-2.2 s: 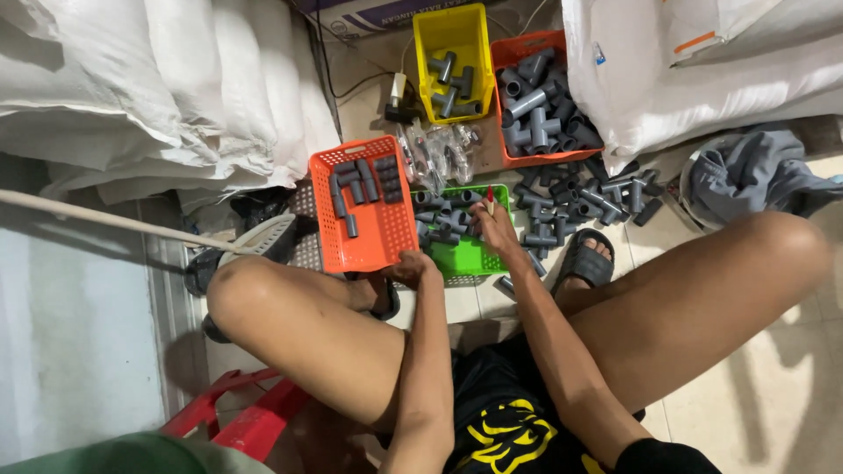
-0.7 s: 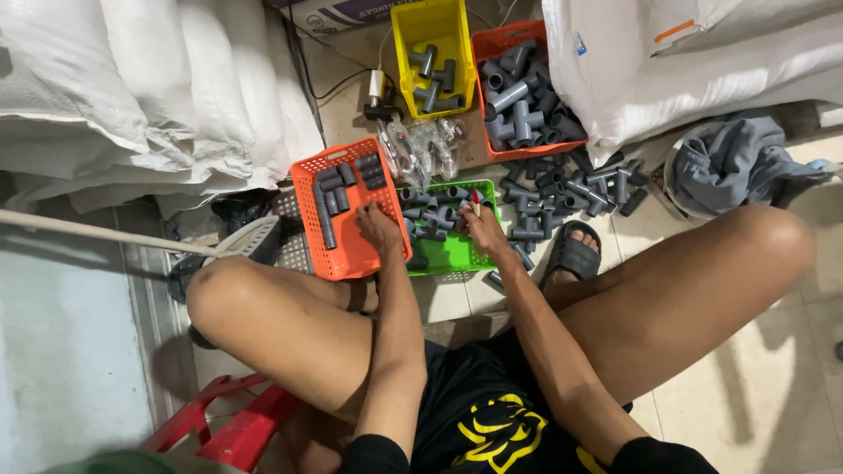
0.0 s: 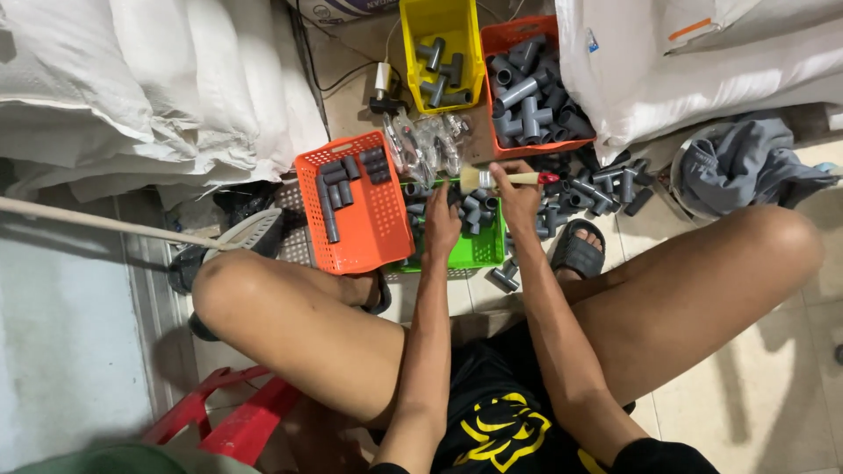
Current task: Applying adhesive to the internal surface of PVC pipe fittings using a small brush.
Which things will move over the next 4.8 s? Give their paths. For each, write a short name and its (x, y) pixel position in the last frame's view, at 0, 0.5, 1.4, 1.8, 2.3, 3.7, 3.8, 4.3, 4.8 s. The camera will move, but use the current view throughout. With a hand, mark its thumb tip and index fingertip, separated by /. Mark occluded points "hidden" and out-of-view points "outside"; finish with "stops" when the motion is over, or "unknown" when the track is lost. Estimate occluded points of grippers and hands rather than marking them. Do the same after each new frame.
orange perforated plastic basket: (354, 203) (354, 203) (354, 203) (352, 202) (343, 163) (340, 155) stops
small paintbrush with red-tipped handle: (507, 178) (498, 185) (486, 188) (498, 187) (494, 187) (484, 207) (483, 207) (493, 200) (465, 210)
left hand: (453, 209)/(447, 182) (459, 201)/(456, 185) (456, 212)/(461, 194) (412, 211)/(377, 194) (390, 184)/(386, 165) (432, 194)/(445, 192) (431, 196)/(445, 193) (439, 184)/(447, 181) (430, 195)/(438, 195)
right hand: (489, 166)/(495, 168) (483, 176)/(492, 182) (465, 196)/(469, 194) (475, 188)/(478, 189) (473, 189)/(474, 188) (470, 194)/(473, 195) (466, 193)/(470, 191) (471, 191)/(479, 184) (444, 213)/(444, 205)

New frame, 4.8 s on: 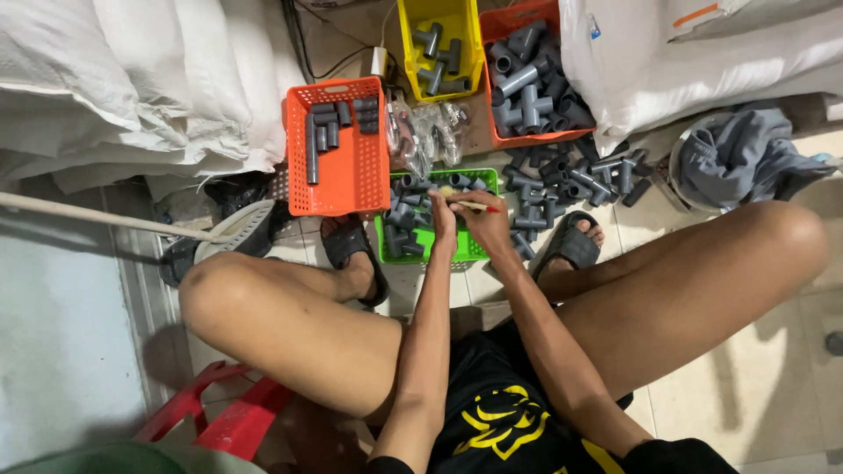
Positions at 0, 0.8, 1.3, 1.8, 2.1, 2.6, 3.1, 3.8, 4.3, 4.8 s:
small paintbrush with red-tipped handle: (469, 203) (484, 197) (490, 191) (480, 194) (488, 194) (477, 198) (474, 197) (479, 194) (482, 192) (486, 197)
short gray PVC fitting: (444, 200) (434, 197) (441, 189) (439, 194) (438, 199) (438, 193) (437, 205) (427, 196) (456, 196) (430, 191)
left hand: (431, 187)/(439, 186) (446, 187)/(435, 186) (434, 177)/(446, 174) (440, 183)/(442, 181) (446, 185)/(437, 196) (436, 186)/(445, 193) (429, 192)/(434, 195) (435, 185)/(431, 186) (454, 183)/(456, 179) (446, 179)/(436, 179)
right hand: (447, 205)/(447, 198) (460, 202)/(463, 191) (468, 184)/(473, 177) (456, 186)/(460, 178) (464, 190)/(470, 184) (456, 196)/(460, 186) (447, 203)/(453, 192) (460, 198)/(465, 189) (462, 186)/(464, 181) (465, 190)/(469, 183)

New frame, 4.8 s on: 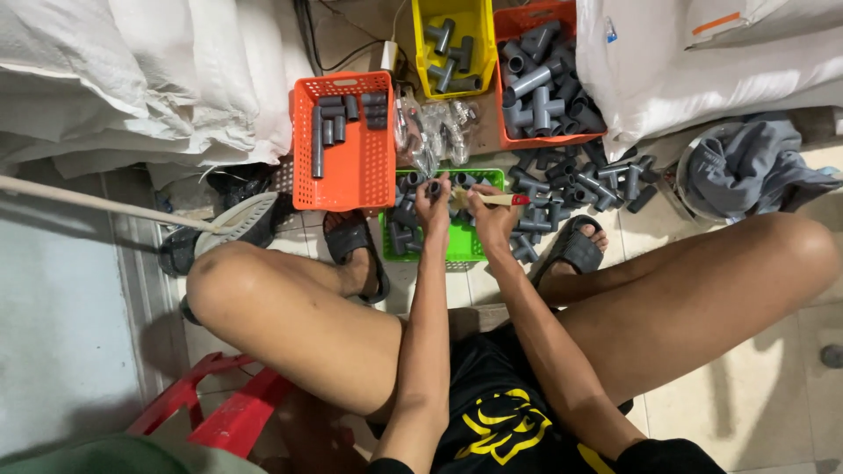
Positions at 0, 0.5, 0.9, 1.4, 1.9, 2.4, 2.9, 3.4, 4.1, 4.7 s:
small paintbrush with red-tipped handle: (490, 199) (486, 187) (476, 196) (482, 188) (511, 178) (502, 186) (486, 190) (507, 180) (494, 184) (472, 200)
short gray PVC fitting: (433, 191) (452, 198) (427, 192) (437, 179) (443, 174) (435, 173) (433, 173) (447, 177) (437, 173) (443, 181)
left hand: (450, 179)/(440, 178) (437, 180)/(436, 174) (440, 186)/(429, 183) (444, 179)/(431, 161) (446, 169)/(435, 157) (436, 163)/(424, 155) (429, 170)/(427, 168) (451, 166)/(456, 152) (447, 166)/(429, 161) (446, 171)/(439, 169)
right hand: (469, 191)/(473, 184) (463, 179)/(470, 170) (449, 199)/(451, 187) (458, 186)/(461, 176) (485, 167)/(491, 158) (480, 178)/(482, 173) (458, 195)/(458, 183) (478, 172)/(480, 163) (464, 181)/(473, 170) (454, 191)/(450, 187)

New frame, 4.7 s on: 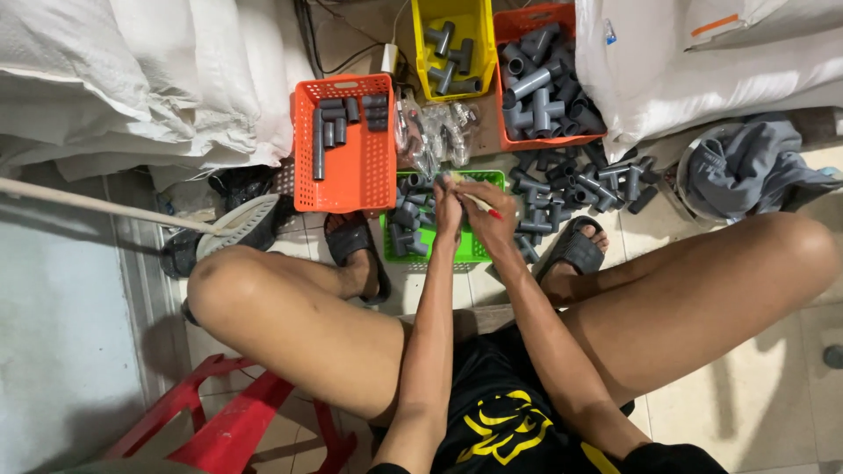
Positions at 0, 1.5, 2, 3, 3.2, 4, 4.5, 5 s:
small paintbrush with red-tipped handle: (476, 201) (491, 192) (492, 186) (487, 201) (499, 188) (492, 185) stops
left hand: (449, 173)/(443, 172) (443, 177)/(448, 176) (442, 172)/(467, 192) (435, 162)/(452, 181) (456, 171)/(462, 182) (452, 172)/(458, 176) (426, 177)/(440, 164) (439, 177)/(438, 185)
right hand: (458, 193)/(454, 190) (463, 199)/(467, 187) (470, 180)/(474, 172) (467, 214)/(466, 204) (467, 195)/(465, 185) (469, 178)/(471, 172) (469, 190)/(467, 180) (468, 178)/(470, 171)

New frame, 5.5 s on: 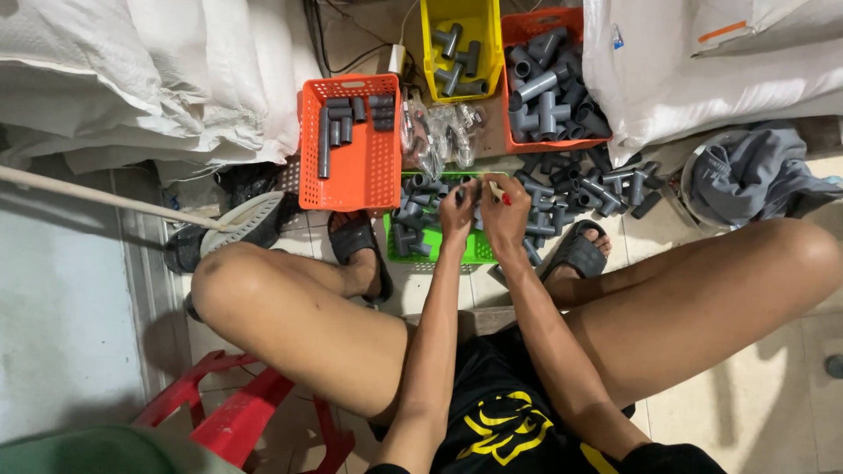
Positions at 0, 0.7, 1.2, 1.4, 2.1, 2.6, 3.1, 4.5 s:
short gray PVC fitting: (461, 195) (467, 195) (449, 188) (457, 186) (447, 185) (454, 187) (437, 196) hidden
left hand: (472, 183)/(474, 185) (467, 185)/(471, 190) (437, 183)/(460, 192) (444, 170)/(460, 184) (435, 170)/(455, 184) (464, 173)/(463, 178) (451, 189)/(455, 199) (466, 198)/(474, 209)
right hand: (487, 184)/(484, 178) (481, 183)/(480, 174) (480, 175)/(480, 168) (472, 187)/(471, 179) (482, 181)/(485, 177) (483, 181)/(487, 173) (493, 206)/(484, 201) (477, 199)/(476, 228)

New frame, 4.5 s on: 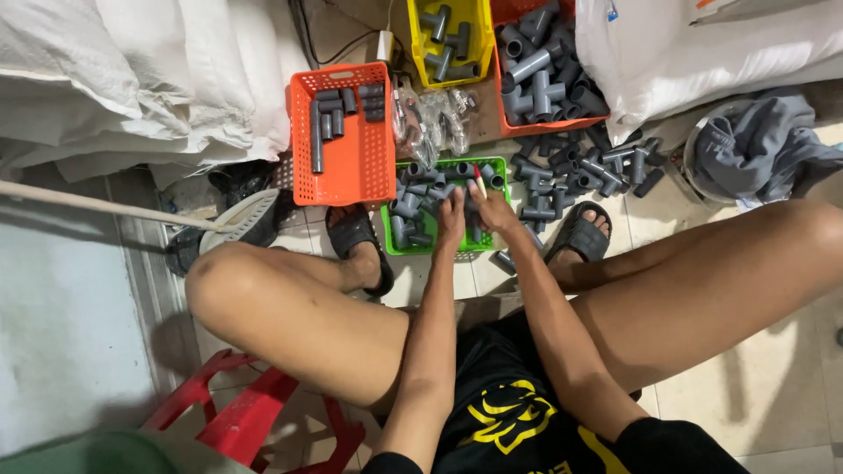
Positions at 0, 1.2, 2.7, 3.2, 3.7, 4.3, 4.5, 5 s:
gray PVC tee fitting: (460, 198) (436, 171) (428, 162) (425, 158) (423, 158) (434, 163) (427, 159) (444, 158)
left hand: (457, 185)/(467, 195) (421, 160)/(447, 162) (423, 164)/(443, 161) (417, 164)/(419, 181) (416, 164)/(424, 169) (413, 156)/(429, 168) (424, 151)/(426, 159) (428, 157)/(438, 159)
right hand: (468, 185)/(470, 214) (465, 175)/(468, 166) (460, 177)/(459, 167) (460, 171)/(462, 161) (459, 172)/(457, 160) (457, 172)/(457, 159) (465, 165)/(466, 152) (465, 167)/(466, 154)

